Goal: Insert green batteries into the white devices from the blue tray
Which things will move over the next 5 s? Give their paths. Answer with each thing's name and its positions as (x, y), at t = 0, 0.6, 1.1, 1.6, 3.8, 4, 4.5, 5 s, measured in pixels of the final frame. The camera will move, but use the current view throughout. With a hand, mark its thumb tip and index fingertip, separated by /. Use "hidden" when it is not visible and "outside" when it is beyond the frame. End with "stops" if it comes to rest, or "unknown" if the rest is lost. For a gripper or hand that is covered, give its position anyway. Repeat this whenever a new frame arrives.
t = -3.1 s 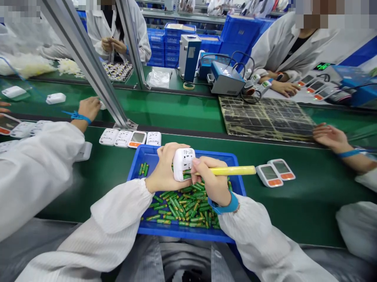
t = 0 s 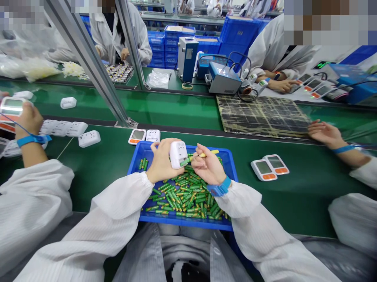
yellow-handled pry tool: (207, 154) (234, 152) (251, 187) (252, 186) (228, 155) (226, 156) (225, 159) (214, 151)
white device with orange buttons: hidden (124, 133) (113, 134) (101, 136) hidden hidden hidden hidden
white device with orange buttons: (264, 170) (264, 170) (264, 170) (254, 172) (175, 152) (178, 153) (178, 155) (179, 152)
right hand: (195, 142)/(201, 155) (219, 137)/(213, 147) (247, 174)/(250, 176) (249, 175)/(256, 176) (203, 153)/(211, 157) (201, 155)/(209, 156) (198, 157)/(207, 159) (199, 152)/(207, 155)

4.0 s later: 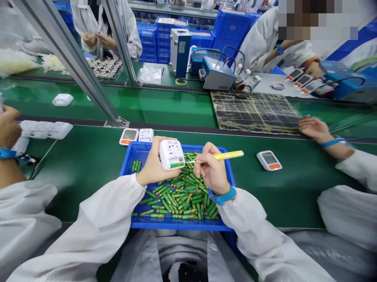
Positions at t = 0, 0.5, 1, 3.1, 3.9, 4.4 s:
yellow-handled pry tool: (223, 157) (222, 160) (210, 151) (201, 148) (225, 161) (219, 170)
white device with orange buttons: (172, 154) (172, 156) (174, 152) (115, 138) hidden hidden
white device with orange buttons: (269, 161) (269, 161) (269, 161) (178, 151) (179, 159) (178, 159)
left hand: (179, 169)/(172, 142) (181, 172)/(173, 144) (180, 164)/(176, 139) (189, 168)/(175, 133) (180, 172)/(181, 146) (183, 172)/(179, 149)
right hand: (196, 155)/(205, 157) (194, 158)/(203, 159) (195, 153)/(203, 155) (186, 139)/(173, 142) (199, 149)/(191, 162) (187, 159)/(186, 175)

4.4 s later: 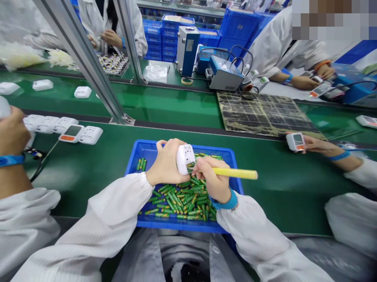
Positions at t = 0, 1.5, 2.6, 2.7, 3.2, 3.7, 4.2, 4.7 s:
yellow-handled pry tool: (230, 172) (215, 154) (209, 153) (210, 153) (252, 161) (257, 190) (268, 170) (204, 160)
white device with orange buttons: (186, 159) hidden (122, 131) (120, 132) (105, 133) stops
white device with orange buttons: (296, 142) (296, 142) (296, 142) (296, 142) (268, 162) (246, 177) (228, 169) (175, 171)
right hand: (197, 159)/(194, 176) (202, 147)/(209, 159) (195, 149)/(201, 158) (196, 149)/(201, 158) (239, 143)/(228, 146) (238, 188)/(249, 187) (240, 155)/(224, 155) (189, 150)/(178, 162)

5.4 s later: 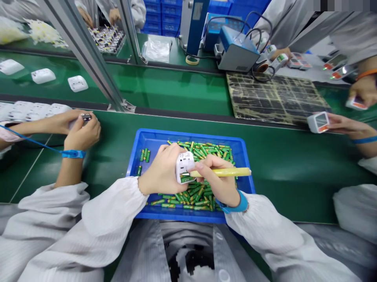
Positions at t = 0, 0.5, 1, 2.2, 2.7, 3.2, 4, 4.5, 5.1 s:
yellow-handled pry tool: (223, 172) (215, 192) (245, 165) (226, 153) (306, 160) (259, 130) (225, 171) (242, 159) (238, 173)
white device with orange buttons: (186, 168) (184, 169) (186, 167) (112, 121) (96, 126) stops
white device with orange buttons: (319, 122) (319, 122) (319, 122) (319, 122) (319, 122) (245, 125) (197, 156) (192, 157) (194, 164)
left hand: (184, 178)/(188, 158) (182, 178)/(185, 160) (187, 180)/(188, 153) (125, 120)/(105, 109) (152, 131)/(158, 113) (176, 142)/(184, 134) (210, 198)/(209, 145) (195, 173)/(196, 145) (197, 175)/(196, 154)
right hand: (195, 165)/(201, 179) (189, 175)/(198, 191) (216, 156)/(228, 173) (210, 147)/(215, 156) (295, 136)/(275, 141) (241, 131)/(257, 127) (192, 178)/(199, 174) (247, 148)/(216, 148) (214, 161)/(216, 175)

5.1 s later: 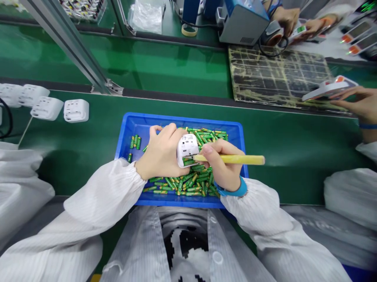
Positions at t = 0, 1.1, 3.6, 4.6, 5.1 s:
yellow-handled pry tool: (230, 159) (239, 148) (221, 141) (215, 145) (216, 142)
white device with orange buttons: (188, 150) (184, 146) hidden (71, 106) (71, 106)
left hand: (188, 162)/(187, 140) (184, 160)/(183, 135) (90, 105)/(96, 97) (188, 120)/(185, 114) (187, 121)/(181, 120)
right hand: (204, 147)/(206, 162) (216, 135)/(221, 156) (210, 132)/(218, 143) (208, 135)/(218, 139) (211, 132)/(222, 137)

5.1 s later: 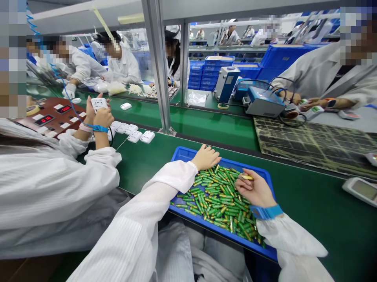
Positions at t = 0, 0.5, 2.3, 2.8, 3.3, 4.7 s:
yellow-handled pry tool: (246, 178) (256, 173) (251, 157) (275, 172) (265, 184) (272, 171)
white device with orange buttons: (361, 190) (361, 190) (220, 157) (224, 170) (220, 169) (219, 161)
right hand: (241, 169)/(251, 175) (247, 159)/(251, 170) (245, 146)/(235, 152) (243, 159)/(256, 171) (234, 167)/(245, 177) (243, 163)/(256, 171)

